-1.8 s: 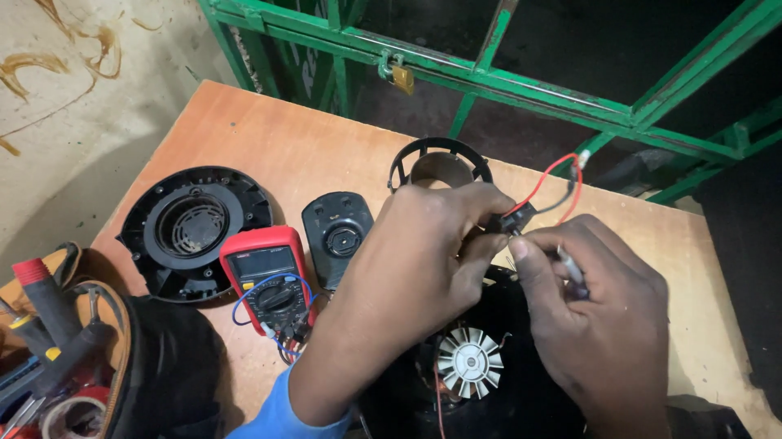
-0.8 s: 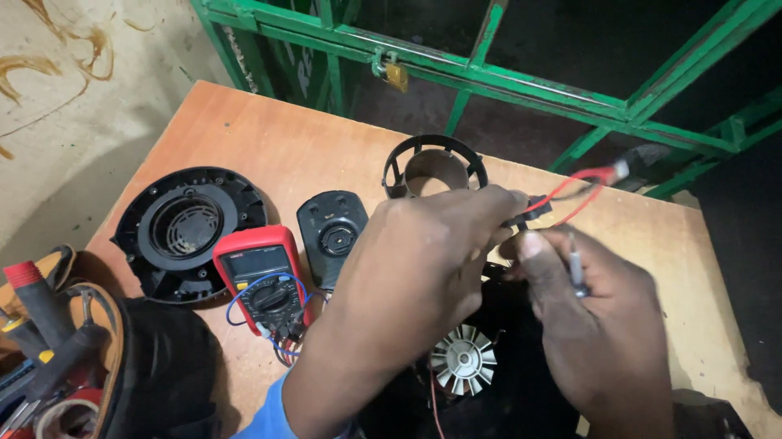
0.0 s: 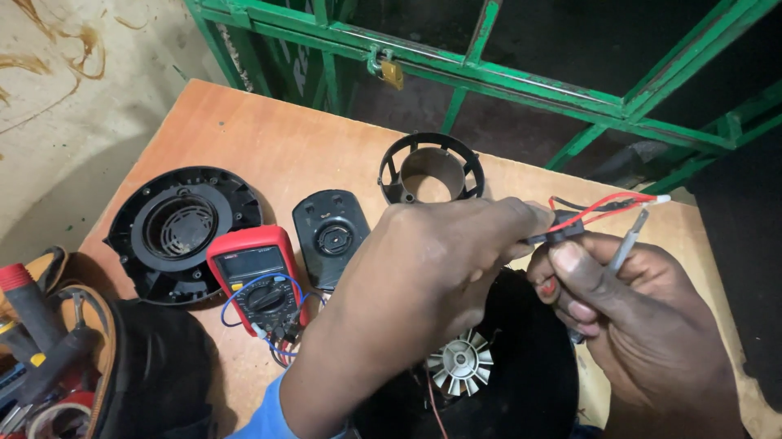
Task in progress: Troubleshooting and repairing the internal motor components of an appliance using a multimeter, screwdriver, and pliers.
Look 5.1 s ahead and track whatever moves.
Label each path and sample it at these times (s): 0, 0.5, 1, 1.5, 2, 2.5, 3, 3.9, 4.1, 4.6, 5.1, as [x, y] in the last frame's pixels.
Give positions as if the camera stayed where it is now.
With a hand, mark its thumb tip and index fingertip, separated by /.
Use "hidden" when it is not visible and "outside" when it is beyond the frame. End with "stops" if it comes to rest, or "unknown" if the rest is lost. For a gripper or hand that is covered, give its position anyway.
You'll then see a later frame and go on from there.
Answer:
clear-handled tester screwdriver: [617, 261] [599, 282] [586, 303] [624, 311] [615, 307] [608, 299] [602, 326] [623, 294] [575, 273] [666, 286] [691, 294]
black switch with red wires: [563, 227] [560, 212] [570, 212] [564, 228] [574, 220] [563, 217] [563, 223] [556, 220] [524, 211] [502, 216] [495, 222]
left hand: [488, 251]/[541, 230] [490, 243]/[536, 217] [527, 223]/[543, 203] [509, 239]/[538, 213] [520, 247]/[532, 236] [536, 242]/[528, 230] [491, 256]/[512, 254] [514, 233]/[527, 227] [496, 224]/[513, 211] [472, 235]/[499, 212] [443, 245]/[455, 235]
right hand: [559, 252]/[535, 275] [563, 235]/[532, 280] [567, 238]/[529, 267] [558, 254]/[516, 272] [585, 241]/[563, 250] [574, 234]/[535, 268] [563, 239]/[544, 276] [551, 240]/[520, 281] [519, 240]/[500, 281] [576, 273]/[535, 277] [612, 285]/[572, 299]

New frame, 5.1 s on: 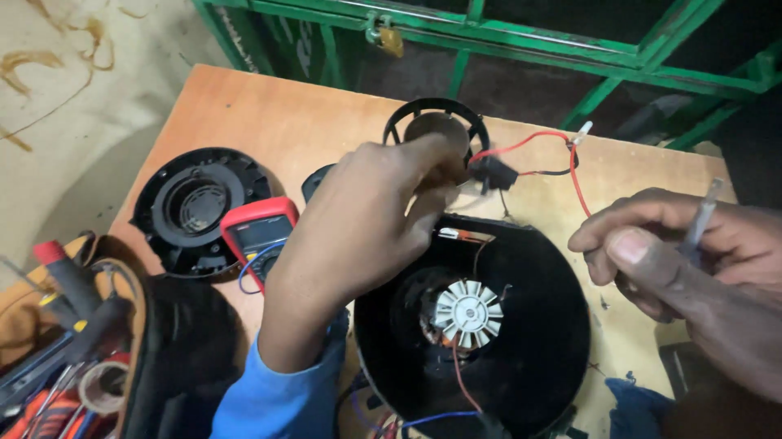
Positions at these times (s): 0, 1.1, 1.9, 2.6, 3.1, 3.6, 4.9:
clear-handled tester screwdriver: [696, 232] [693, 226] [630, 242] [644, 244] [637, 226] [629, 210] [695, 390]
black switch with red wires: [492, 173] [492, 172] [475, 193] [468, 207] [463, 211] [467, 211] hidden
left hand: [440, 199]/[451, 188] outside [405, 368]/[377, 304] [384, 389]/[370, 323] outside/[341, 419] outside outside/[381, 400]
right hand: [614, 230]/[575, 249] [624, 205]/[576, 207] [577, 224]/[528, 228] [583, 239]/[536, 223] [588, 218]/[547, 215] [589, 205]/[562, 209] [596, 345]/[582, 314]

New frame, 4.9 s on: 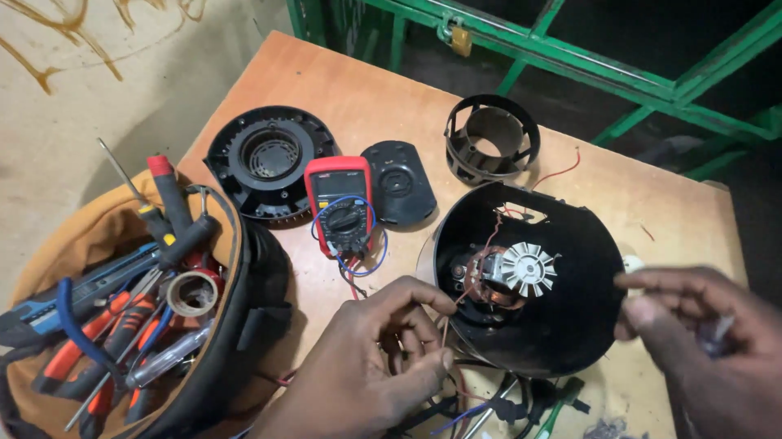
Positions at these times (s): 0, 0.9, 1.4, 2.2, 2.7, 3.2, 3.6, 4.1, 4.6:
clear-handled tester screwdriver: [715, 335] outside outside outside outside outside outside outside outside
black power cord with plug and blue wire: [501, 405] [431, 424] [420, 427] [419, 430] [415, 423] [427, 418] [425, 419] stops
left hand: [450, 356]/[458, 318] [413, 358]/[419, 329] [365, 388]/[369, 348] [383, 377]/[392, 357] [388, 331]/[410, 363] [346, 284]/[417, 346] [328, 292]/[399, 331] [331, 294]/[387, 315] [334, 348]/[383, 323]
right hand: [635, 300]/[623, 278] [468, 418]/[462, 417] [460, 428]/[455, 422] [460, 431]/[453, 424] [435, 433]/[428, 425] [481, 406]/[453, 395] [480, 412]/[453, 396] [470, 429]/[450, 412] [460, 428]/[445, 407]

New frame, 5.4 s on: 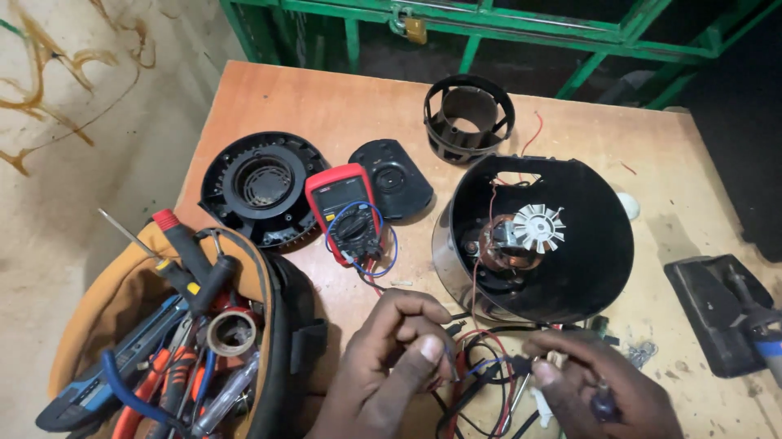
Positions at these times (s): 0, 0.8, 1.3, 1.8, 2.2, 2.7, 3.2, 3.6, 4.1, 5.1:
clear-handled tester screwdriver: [602, 401] [576, 401] hidden hidden hidden hidden hidden [555, 384] [572, 391] [559, 405]
black power cord with plug and blue wire: [495, 370] [482, 367] [502, 371] [499, 367] [500, 368] [511, 370] [512, 357] [507, 350] [508, 356] [498, 357]
left hand: [434, 340]/[445, 322] [445, 343]/[457, 345] [454, 388]/[463, 376] [438, 360]/[436, 321] [447, 365]/[460, 341] [448, 365]/[474, 364] [456, 376]/[464, 325] [446, 376]/[460, 317] [462, 404]/[474, 397] [458, 369]/[448, 378]
right hand: [531, 367]/[521, 343] [521, 356]/[507, 367] outside/[543, 424] outside/[555, 391] [576, 431]/[571, 404] outside/[561, 425] [481, 425]/[471, 424] [503, 356]/[477, 353] [516, 367]/[496, 381] [520, 389]/[499, 396]

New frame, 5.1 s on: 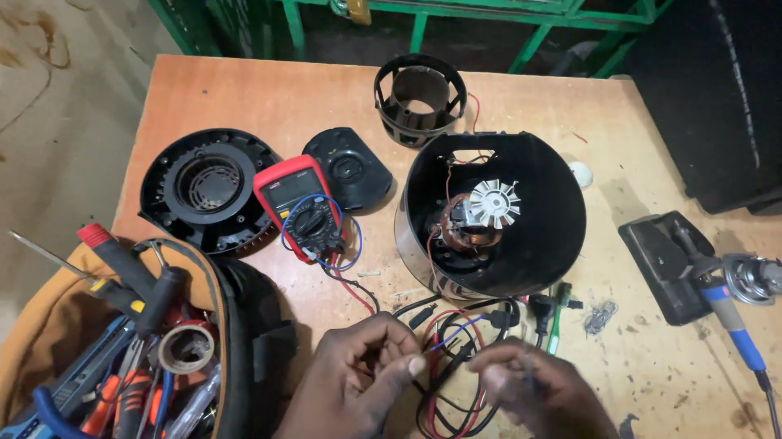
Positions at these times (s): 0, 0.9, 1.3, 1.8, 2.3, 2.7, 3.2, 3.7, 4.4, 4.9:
clear-handled tester screwdriver: [530, 376] [565, 316] [572, 322] stops
black power cord with plug and blue wire: [464, 339] [476, 346] [476, 353] [486, 350] [465, 352] [465, 352] [455, 351] [462, 349] [466, 353] [453, 338]
small white plastic piece: [517, 374] [517, 374] [518, 379] [552, 365] [523, 359] [512, 359] [496, 331] [510, 358] [491, 383] [491, 383]
left hand: [425, 356]/[416, 366] [402, 332]/[413, 322] [424, 340]/[441, 326] [447, 339]/[456, 335] [407, 330]/[403, 324] [405, 335]/[404, 337] [410, 349]/[411, 370] [424, 351]/[419, 349] [392, 329]/[402, 322] [357, 314]/[364, 308]
right hand: [492, 366]/[473, 375] [568, 325]/[584, 299] [510, 387]/[519, 376] [545, 373]/[559, 362] [517, 371]/[530, 353] [512, 362]/[516, 352] [493, 331]/[494, 324] [513, 361]/[509, 354] [531, 385]/[526, 371] [522, 342]/[520, 339]

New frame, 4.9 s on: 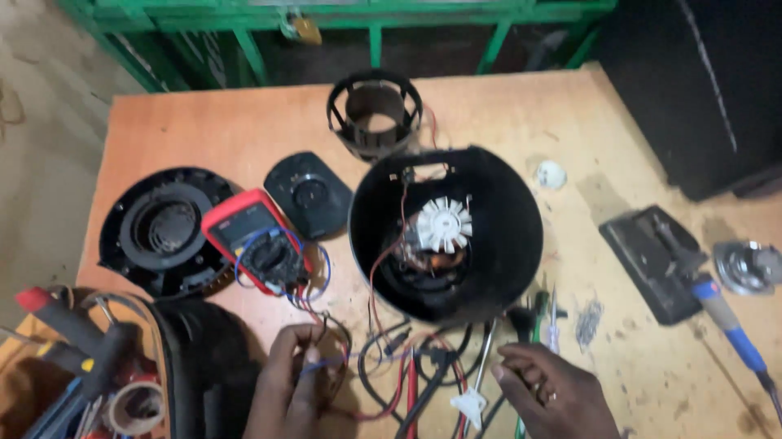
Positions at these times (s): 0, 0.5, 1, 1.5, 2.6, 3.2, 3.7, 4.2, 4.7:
black power cord with plug and blue wire: [422, 366] [426, 371] [431, 376] [435, 382] [450, 386] [412, 361] [420, 379] [409, 414] [409, 414]
small white plastic piece: [469, 406] [469, 406] [469, 406] [469, 406] [469, 406] [469, 406] [486, 415] [568, 304] [564, 286]
left hand: [316, 351]/[328, 341] [331, 343]/[344, 334] [289, 367]/[294, 337] [332, 352]/[323, 317] outside [466, 428]/[461, 409] outside/[453, 437] [297, 324]/[283, 305] [295, 302]/[286, 286]
right hand: [497, 363]/[497, 357] [567, 235]/[554, 242] [559, 195]/[553, 201] [512, 329]/[535, 311] [540, 394]/[558, 373] [489, 393]/[507, 369] [486, 403]/[485, 392] [577, 306]/[584, 298] [593, 314]/[600, 297]

